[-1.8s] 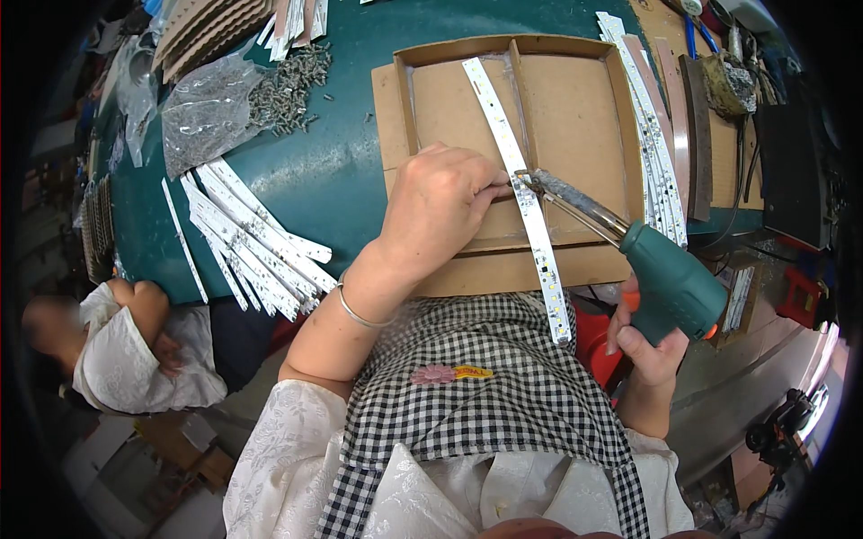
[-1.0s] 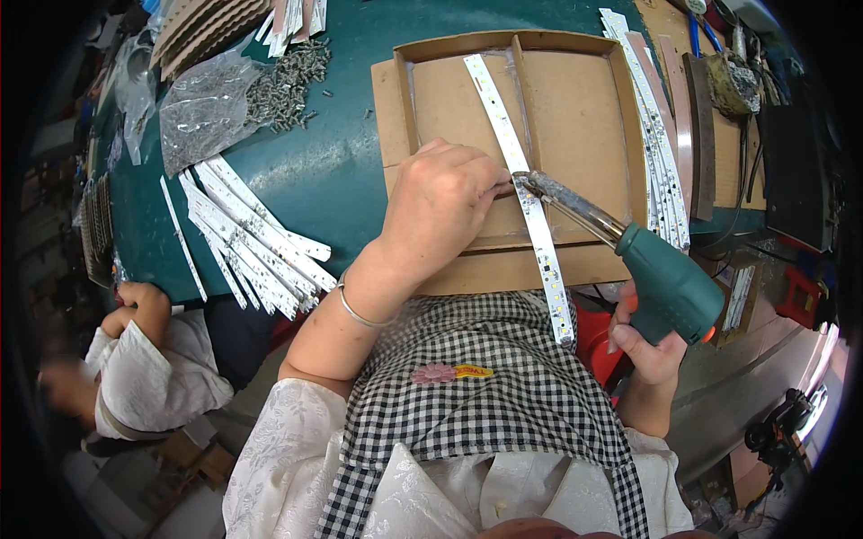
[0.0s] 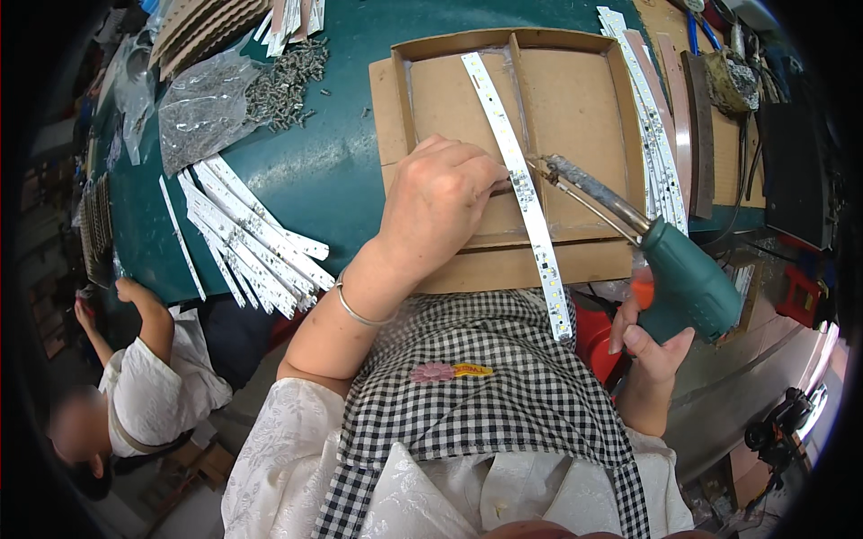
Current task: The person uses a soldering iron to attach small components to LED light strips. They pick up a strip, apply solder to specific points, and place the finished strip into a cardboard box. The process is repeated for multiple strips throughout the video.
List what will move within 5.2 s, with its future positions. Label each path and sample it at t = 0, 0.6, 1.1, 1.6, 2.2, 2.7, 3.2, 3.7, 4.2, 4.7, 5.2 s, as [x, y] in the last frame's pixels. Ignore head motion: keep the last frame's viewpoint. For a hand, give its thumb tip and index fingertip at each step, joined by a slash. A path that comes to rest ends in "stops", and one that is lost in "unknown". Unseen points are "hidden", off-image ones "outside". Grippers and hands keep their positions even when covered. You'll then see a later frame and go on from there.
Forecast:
green soldering gun: [670, 261] [651, 257] [631, 253] [640, 239] [677, 256] [695, 251] [772, 289] [730, 185] [711, 193] [771, 273] [648, 257]
white LED strip: [526, 191] [526, 191] [525, 190] [521, 187] [338, 232] [250, 238] hidden hidden hidden hidden hidden
left hand: [489, 182]/[500, 175] [498, 179]/[499, 174] [491, 187]/[494, 165] [512, 260]/[531, 233] [394, 319]/[395, 295] [266, 260]/[262, 250] [274, 227]/[275, 211] [369, 109]/[367, 96] [369, 112]/[362, 102] [365, 115]/[362, 108] [431, 202]/[423, 186]
right hand: [623, 331]/[651, 261] [588, 318]/[613, 248] [571, 310]/[594, 256] [551, 306]/[600, 236] [582, 314]/[638, 244] [599, 306]/[653, 239] [698, 280]/[750, 256] [685, 224]/[727, 204] [674, 225]/[718, 206] [698, 270]/[747, 249] [569, 296]/[613, 264]

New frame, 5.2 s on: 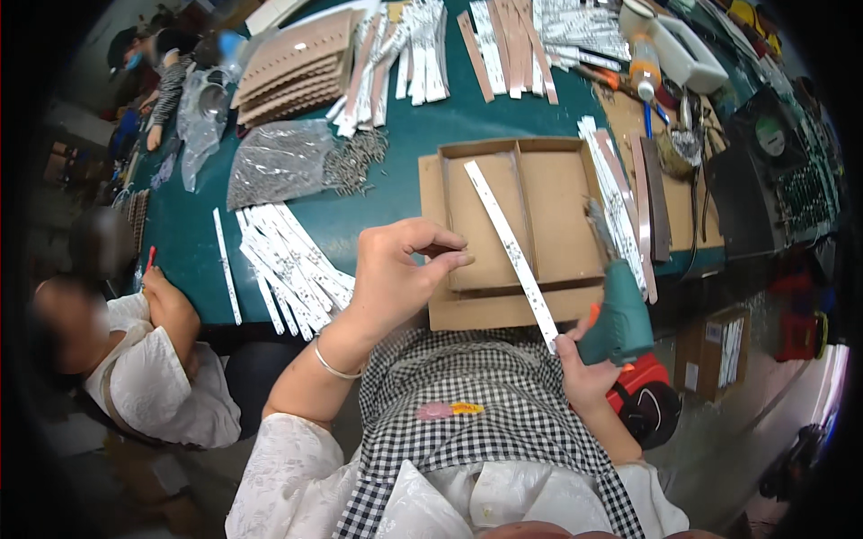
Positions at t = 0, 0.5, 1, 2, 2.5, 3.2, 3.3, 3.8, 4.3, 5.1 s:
green soldering gun: [620, 296] [601, 287] [585, 278] [578, 273] [576, 271] [576, 269] [575, 270] [575, 271] [612, 272] [626, 294]
left hand: [459, 251]/[456, 239] [488, 262]/[487, 253] [488, 250]/[492, 241] [491, 249]/[498, 240] [490, 249]/[498, 239] [491, 245]/[496, 236] [492, 244]/[497, 236] stops
right hand: [561, 338]/[593, 306] [552, 325]/[563, 310] [544, 320]/[557, 310] [536, 328]/[551, 299] [534, 327]/[547, 291] [535, 322]/[548, 286] [534, 322]/[548, 285] [533, 325]/[548, 285] [563, 330]/[582, 279] [605, 350]/[611, 304]

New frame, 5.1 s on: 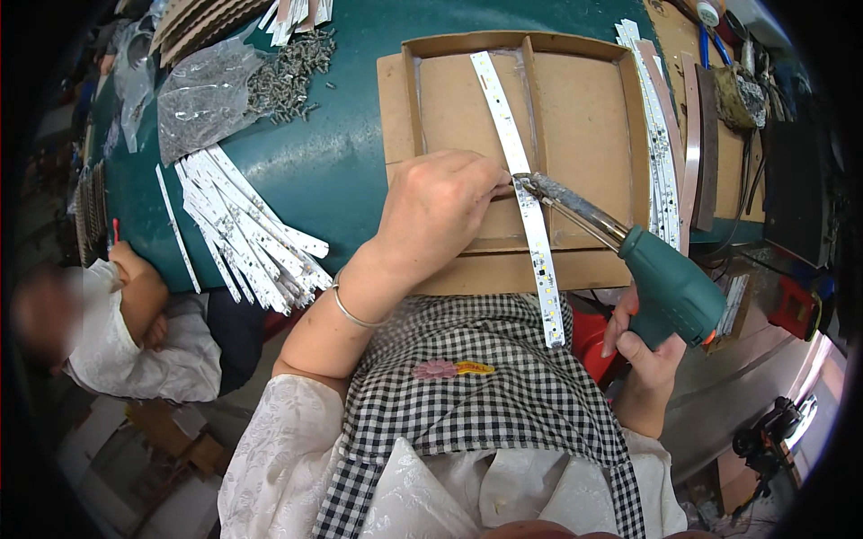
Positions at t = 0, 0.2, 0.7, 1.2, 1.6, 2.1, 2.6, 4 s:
green soldering gun: [657, 271] [657, 268] [659, 268] [708, 273] [734, 329] [738, 271] [727, 218] [617, 237]
white LED strip: [527, 194] [528, 195] [529, 195] [528, 195] [531, 200] [525, 202] [228, 239] hidden
left hand: [489, 184]/[495, 178] [488, 183]/[495, 178] [490, 184]/[494, 179] [492, 184]/[497, 179] [486, 232]/[500, 207] [522, 316]/[560, 296] [281, 284]/[294, 265] [432, 162]/[426, 160]
right hand: [620, 339]/[636, 276] [620, 335]/[639, 272] [615, 339]/[637, 273] [656, 348]/[670, 271] [656, 369]/[699, 301] [689, 272]/[713, 278] [684, 239]/[704, 233] [547, 279]/[570, 260]

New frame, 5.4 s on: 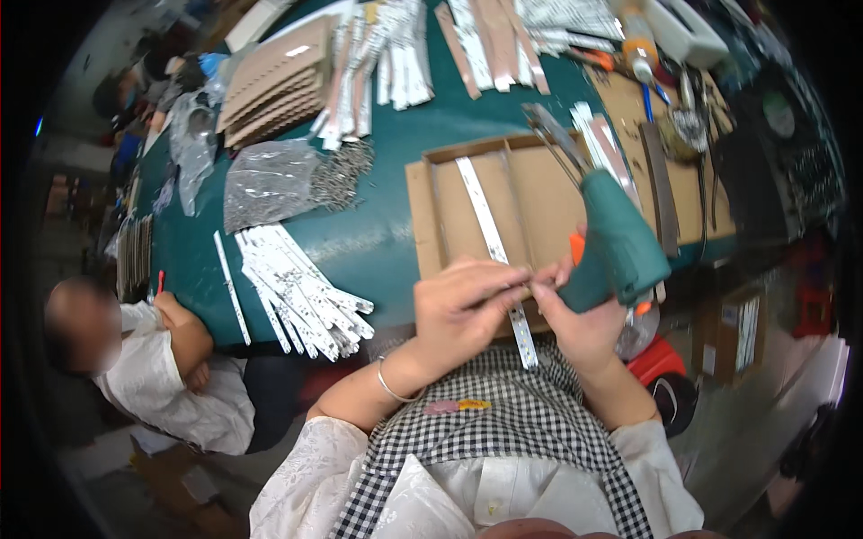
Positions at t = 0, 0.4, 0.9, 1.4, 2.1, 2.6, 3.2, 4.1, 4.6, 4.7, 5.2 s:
green soldering gun: [612, 221] [575, 230] [618, 249] [627, 274] [590, 263] [632, 295] [625, 298] [716, 314] [692, 258] [685, 248] [710, 228]
white LED strip: [498, 256] [498, 256] [500, 259] [501, 261] [504, 262] [506, 259] [505, 259] [499, 258] [486, 256] [458, 254] [291, 283]
left hand: [515, 289]/[519, 270] [503, 294]/[510, 281] [473, 255]/[478, 250] [477, 254]/[481, 250] [481, 256]/[485, 256] [482, 258]/[484, 257] [483, 255]/[483, 257] [473, 276]/[484, 253] [499, 360]/[524, 335] [476, 372]/[501, 341] [318, 324]/[333, 309]
right hand: [532, 290]/[571, 224] [525, 291]/[538, 270] [554, 310]/[580, 266] [568, 340]/[587, 288] [540, 327]/[550, 279] [601, 358]/[613, 305] [595, 356]/[607, 312] [659, 373]/[691, 309] [659, 284]/[685, 272] [651, 281]/[680, 263] [671, 268]/[693, 241]

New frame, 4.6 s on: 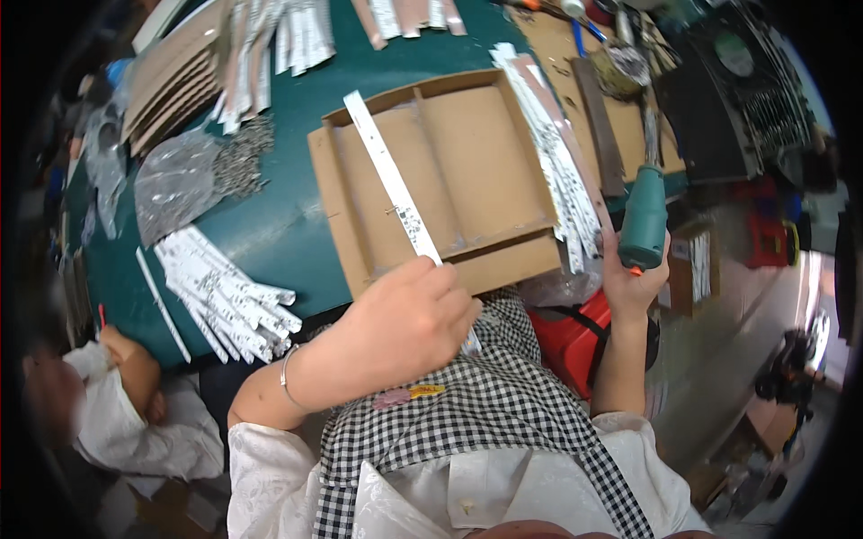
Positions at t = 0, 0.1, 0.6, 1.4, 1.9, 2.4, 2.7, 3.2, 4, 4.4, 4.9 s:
green soldering gun: [646, 202] [637, 192] [664, 171] [601, 252] [545, 284] [541, 201] [527, 207] [539, 206] [523, 254] [537, 240] [535, 238]
white LED strip: [410, 220] [376, 222] [211, 284] hidden hidden hidden hidden hidden hidden hidden hidden
white LED strip: hidden hidden hidden [449, 211] [427, 221] stops
left hand: [440, 336]/[466, 304] [417, 354]/[439, 315] [247, 323]/[258, 304] [279, 162]/[278, 150] [295, 179]/[293, 164] [440, 281]/[461, 235] [448, 281]/[455, 254] [430, 279]/[432, 267] [395, 220]/[398, 212] [396, 221]/[402, 214] [401, 222]/[407, 219]
right hand: [611, 231]/[639, 218] [602, 228]/[632, 208] [622, 213]/[645, 185] [527, 306]/[563, 254] [485, 324]/[503, 303] [462, 272]/[470, 256] [454, 267]/[461, 257] [457, 264]/[470, 248] [481, 328]/[481, 293] [489, 308]/[489, 259] [488, 307]/[489, 256]

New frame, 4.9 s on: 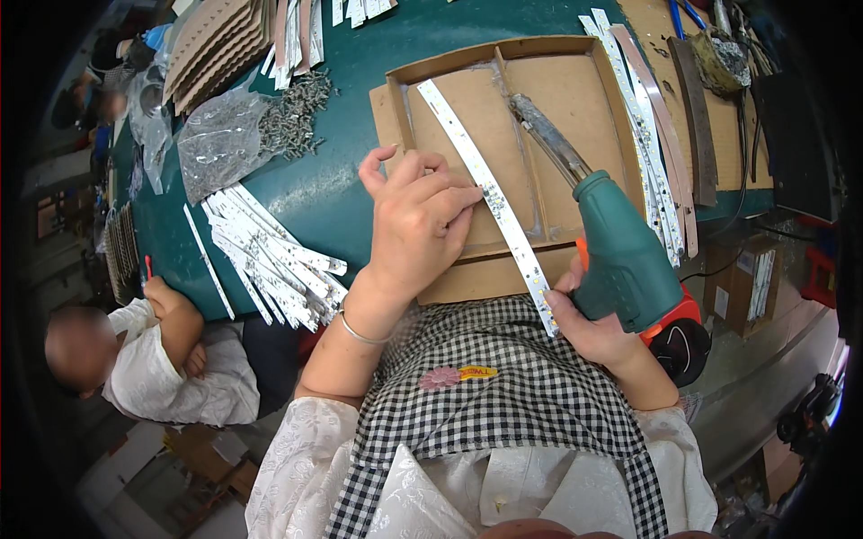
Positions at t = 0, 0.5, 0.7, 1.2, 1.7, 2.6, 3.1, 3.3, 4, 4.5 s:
green soldering gun: [614, 232] [619, 229] [620, 229] [669, 252] [649, 256] [649, 236] [664, 248] [656, 245] [688, 243] [706, 246]
right hand: [553, 297]/[562, 246] [557, 298]/[571, 238] [552, 293]/[565, 255] [611, 326]/[638, 247] [613, 330]/[627, 266] [619, 311]/[629, 269] [623, 324]/[642, 255] [620, 320]/[638, 256] [643, 326]/[661, 246] [658, 325]/[671, 248]

